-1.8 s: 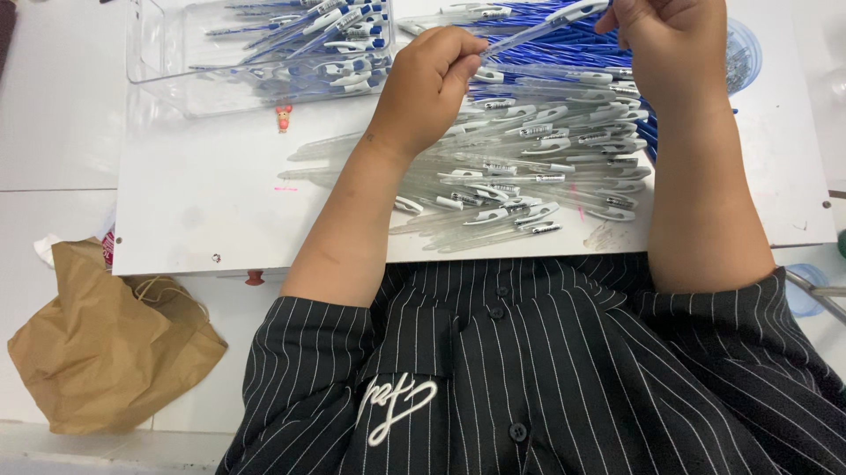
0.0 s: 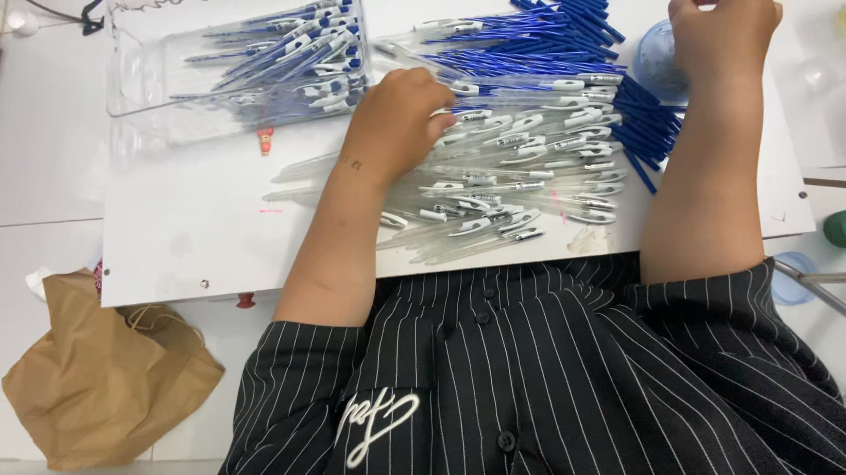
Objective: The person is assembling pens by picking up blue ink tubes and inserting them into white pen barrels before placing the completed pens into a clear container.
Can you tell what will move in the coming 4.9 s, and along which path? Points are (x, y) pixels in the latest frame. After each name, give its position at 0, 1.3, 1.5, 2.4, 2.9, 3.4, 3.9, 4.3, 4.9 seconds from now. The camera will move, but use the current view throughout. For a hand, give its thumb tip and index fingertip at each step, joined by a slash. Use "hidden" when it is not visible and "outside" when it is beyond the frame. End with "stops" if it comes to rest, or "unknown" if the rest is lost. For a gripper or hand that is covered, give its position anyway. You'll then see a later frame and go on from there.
clear pen barrel with white clip: hidden hidden hidden (472, 90) (471, 90) (471, 91) (470, 90) (487, 84) (489, 75)
left hand: (449, 118)/(449, 107) (435, 101)/(435, 106) (438, 100)/(436, 104) (444, 103)/(444, 107) (441, 105)/(440, 110) (443, 103)/(442, 108) (442, 102)/(442, 107) (460, 94)/(468, 94) (459, 92)/(467, 94)
right hand: outside (694, 29)/(681, 35) (694, 16)/(689, 29) (649, 38)/(677, 44) (657, 39)/(670, 42) (683, 23)/(677, 45) (694, 36)/(668, 40) (597, 2)/outside (537, 44)/(535, 36)

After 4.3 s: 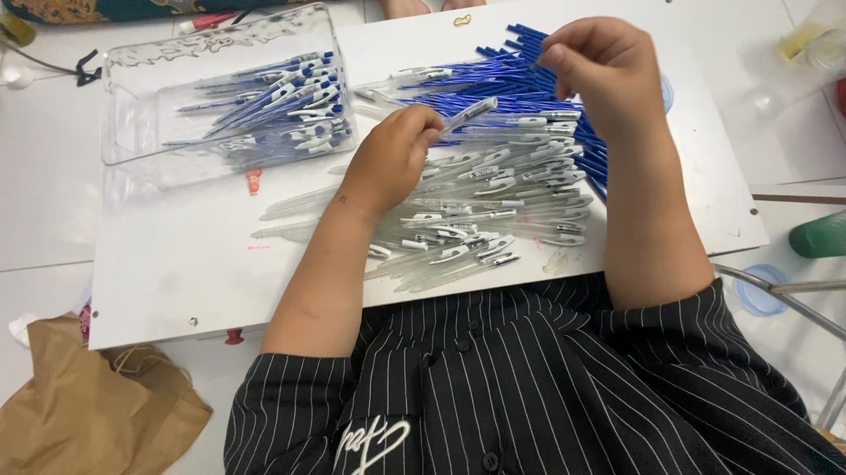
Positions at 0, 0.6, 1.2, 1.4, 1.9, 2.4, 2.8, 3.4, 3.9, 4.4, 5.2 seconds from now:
clear pen barrel with white clip: (456, 121) (457, 114) (449, 110) (448, 112) (444, 108) (443, 108) (450, 113) (445, 109) (445, 109) (443, 104) (447, 111)
dark blue pen plunger: hidden hidden hidden hidden hidden hidden hidden hidden (550, 35) (511, 68) (494, 89)
left hand: (432, 131)/(439, 131) (431, 130)/(438, 131) (423, 124)/(429, 124) (422, 127)/(427, 129) (418, 122)/(423, 124) (416, 122)/(423, 123) (423, 126)/(429, 128) (418, 124)/(423, 126) (420, 124)/(424, 126) (419, 121)/(423, 120) (424, 127)/(432, 119)
right hand: (546, 49)/(547, 46) (497, 86)/(494, 79) (507, 94)/(508, 93) (511, 94)/(509, 96) (570, 33)/(559, 44) (599, 16)/(586, 35) (545, 40)/(529, 50) (580, 69)/(572, 72) (567, 53)/(566, 49) (538, 56)/(525, 66) (507, 73)/(503, 90)

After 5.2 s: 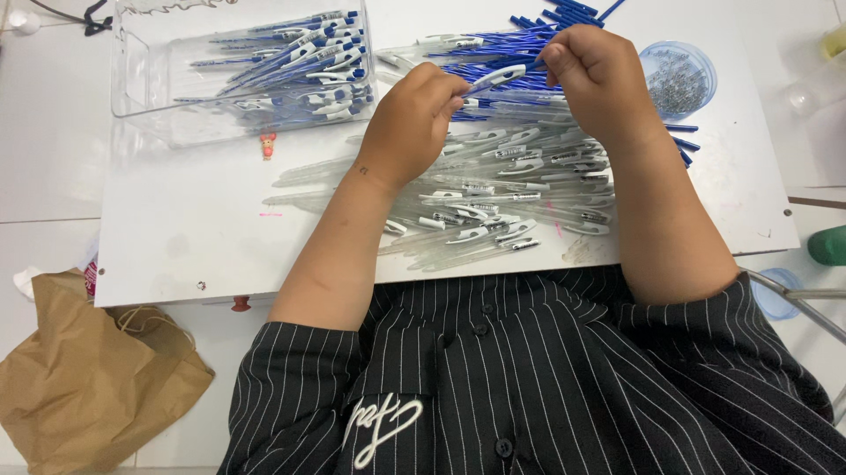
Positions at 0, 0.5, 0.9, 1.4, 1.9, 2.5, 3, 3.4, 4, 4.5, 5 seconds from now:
clear pen barrel with white clip: hidden hidden hidden hidden hidden (527, 104) (524, 106) (508, 94) (475, 86) (476, 88) (482, 92)
left hand: (457, 99)/(467, 91) (459, 100)/(469, 90) (459, 101)/(470, 91) (459, 101)/(471, 92) (282, 65)/(291, 28) (457, 116)/(467, 96) (451, 119)/(457, 110) (473, 123)/(474, 94) (452, 100)/(454, 95) (452, 101)/(453, 98) (461, 105)/(468, 104)
right hand: (552, 47)/(545, 65) (533, 67)/(528, 76) (544, 58)/(545, 67) (540, 62)/(539, 75) (659, 23)/(640, 16) (665, 8)/(663, 6) (544, 106)/(547, 100) (530, 106)/(531, 100) (633, 42)/(629, 42) (653, 69)/(641, 73) (615, 26)/(603, 21)

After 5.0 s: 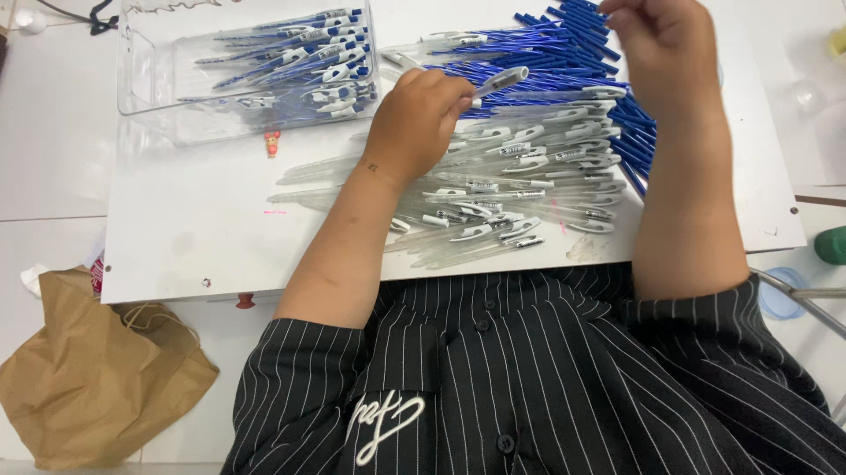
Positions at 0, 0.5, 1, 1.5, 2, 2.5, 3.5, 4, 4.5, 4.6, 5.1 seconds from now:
thin blue ink tube: hidden hidden hidden hidden (570, 61) (570, 40) hidden hidden hidden hidden hidden
dark blue pen plunger: hidden hidden hidden hidden hidden hidden hidden hidden hidden (606, 18) (554, 39)
right hand: (619, 20)/(607, 14) (535, 64)/(535, 54) (565, 57)/(565, 59) (560, 73)/(556, 80) (577, 48)/(556, 37) (573, 28)/(550, 40) (636, 55)/(625, 60) (626, 52)/(618, 52) (623, 40)/(620, 42) (617, 26)/(611, 26) (581, 39)/(570, 35)

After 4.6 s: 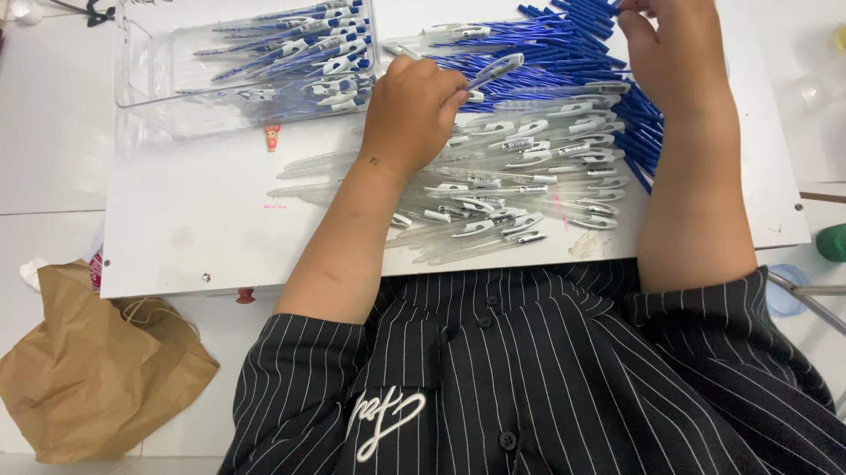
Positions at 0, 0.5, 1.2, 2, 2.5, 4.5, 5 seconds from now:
dark blue pen plunger: (613, 9) (560, 30) (539, 56) hidden hidden hidden hidden
left hand: (460, 94)/(464, 90) (460, 90)/(461, 90) (452, 83)/(451, 81) (465, 87)/(464, 88) (466, 91)/(464, 91) (406, 127)/(408, 144) (425, 120)/(429, 127)
right hand: (624, 17)/(618, 18) (588, 31)/(576, 27) (561, 47)/(550, 46) (541, 55)/(545, 39) (545, 44)/(545, 60) (694, 46)/(692, 48) (679, 50)/(671, 51)

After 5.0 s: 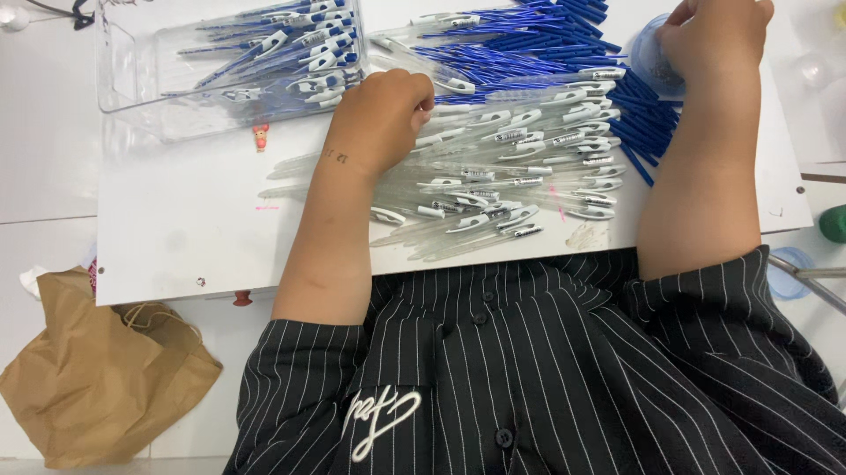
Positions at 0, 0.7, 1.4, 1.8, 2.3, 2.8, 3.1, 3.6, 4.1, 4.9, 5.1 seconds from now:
clear pen barrel with white clip: hidden (455, 76) (466, 92) (472, 97) (474, 86) (462, 75) (461, 75) (444, 61) (451, 75) (454, 57) (452, 54)
thin blue ink tube: hidden hidden hidden hidden hidden hidden hidden (527, 31) (522, 49) hidden hidden
left hand: (417, 111)/(420, 118) (435, 91)/(434, 85) (445, 101)/(445, 97) (450, 107)/(452, 102) (453, 96)/(452, 94) (438, 88)/(437, 85) (440, 88)/(436, 87) (421, 77)/(419, 75) (428, 87)/(428, 86) (432, 77)/(443, 59) (424, 75)/(442, 59)
right hand: (677, 27)/(669, 28) (558, 36)/(551, 45) (515, 76)/(517, 81) (503, 74)/(506, 70) (521, 39)/(512, 49) (526, 60)/(528, 58) (534, 53)/(534, 57) (583, 17)/(570, 20) (572, 27)/(563, 32) unknown

